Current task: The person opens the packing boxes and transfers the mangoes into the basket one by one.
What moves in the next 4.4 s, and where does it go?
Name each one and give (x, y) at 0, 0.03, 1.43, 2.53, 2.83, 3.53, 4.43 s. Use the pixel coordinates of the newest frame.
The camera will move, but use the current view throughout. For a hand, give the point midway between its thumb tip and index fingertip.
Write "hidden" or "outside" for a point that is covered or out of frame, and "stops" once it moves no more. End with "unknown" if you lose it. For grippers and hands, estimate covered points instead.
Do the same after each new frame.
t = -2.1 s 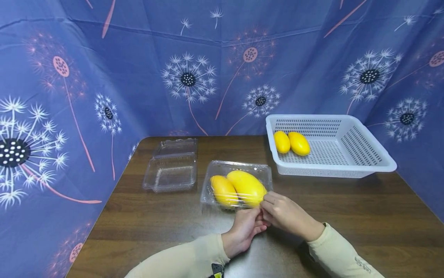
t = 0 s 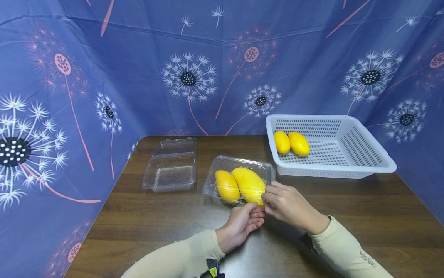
left hand: (266, 209) (266, 209) (255, 206) (236, 201) (232, 200) stops
right hand: (269, 203) (269, 203) (271, 204) (272, 203) (273, 203) (273, 201) (249, 198)

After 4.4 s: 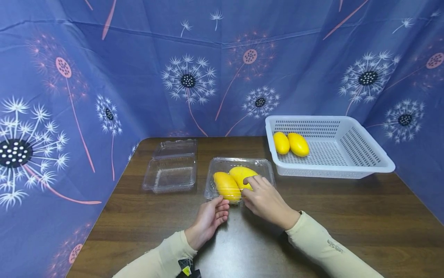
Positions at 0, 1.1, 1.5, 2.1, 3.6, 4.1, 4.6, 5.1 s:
left hand: (230, 202) (229, 202) (229, 202) (231, 205) (231, 204) (225, 204) (221, 202) (214, 197)
right hand: (249, 198) (228, 196) (227, 197) (230, 180) (247, 179) stops

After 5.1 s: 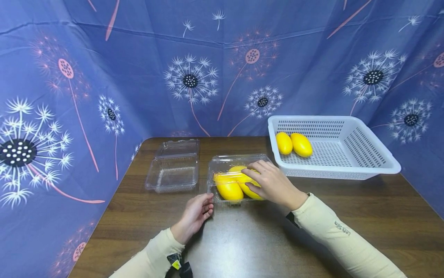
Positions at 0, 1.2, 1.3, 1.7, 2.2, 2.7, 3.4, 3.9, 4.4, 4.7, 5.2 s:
clear plastic clamshell box: (242, 179) (242, 178) (242, 178) (243, 177) (242, 171) (242, 167) (243, 166) (243, 173) stops
left hand: (216, 197) (215, 184) stops
right hand: (248, 180) (249, 175) (249, 172) (251, 159) (250, 140) (246, 125) (248, 125) (249, 127) (248, 131) (246, 135) (245, 143)

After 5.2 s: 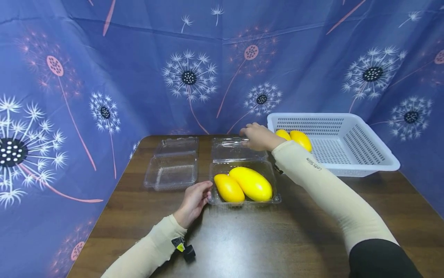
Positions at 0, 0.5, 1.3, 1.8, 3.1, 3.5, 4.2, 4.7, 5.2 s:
right hand: (245, 141) (243, 150) (240, 162) (237, 170) (231, 189) (230, 192) (226, 192) stops

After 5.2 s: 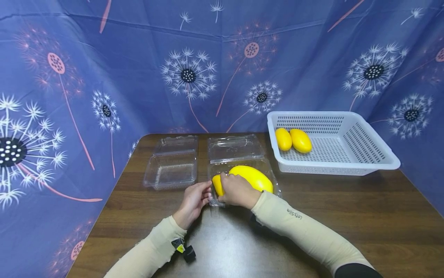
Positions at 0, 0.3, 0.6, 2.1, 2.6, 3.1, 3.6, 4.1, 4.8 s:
small yellow mango: (225, 188) (226, 187) (224, 185) (227, 179) (229, 176) (232, 173) (237, 165) (244, 156) (256, 148)
right hand: (225, 190) (224, 190) (224, 189) (229, 181) (230, 177) (234, 172) (238, 165) (246, 155) (258, 145)

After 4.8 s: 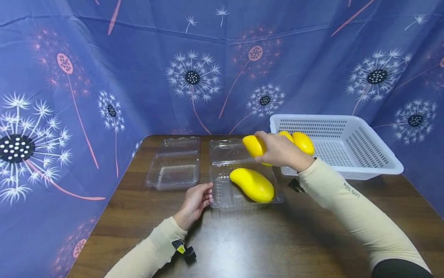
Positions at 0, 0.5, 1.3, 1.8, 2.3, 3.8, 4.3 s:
small yellow mango: (258, 150) (269, 147) (287, 143) (296, 142) (304, 139) (322, 133) (323, 136)
right hand: (260, 147) (272, 144) (289, 139) (298, 137) (305, 134) (324, 130) (326, 133)

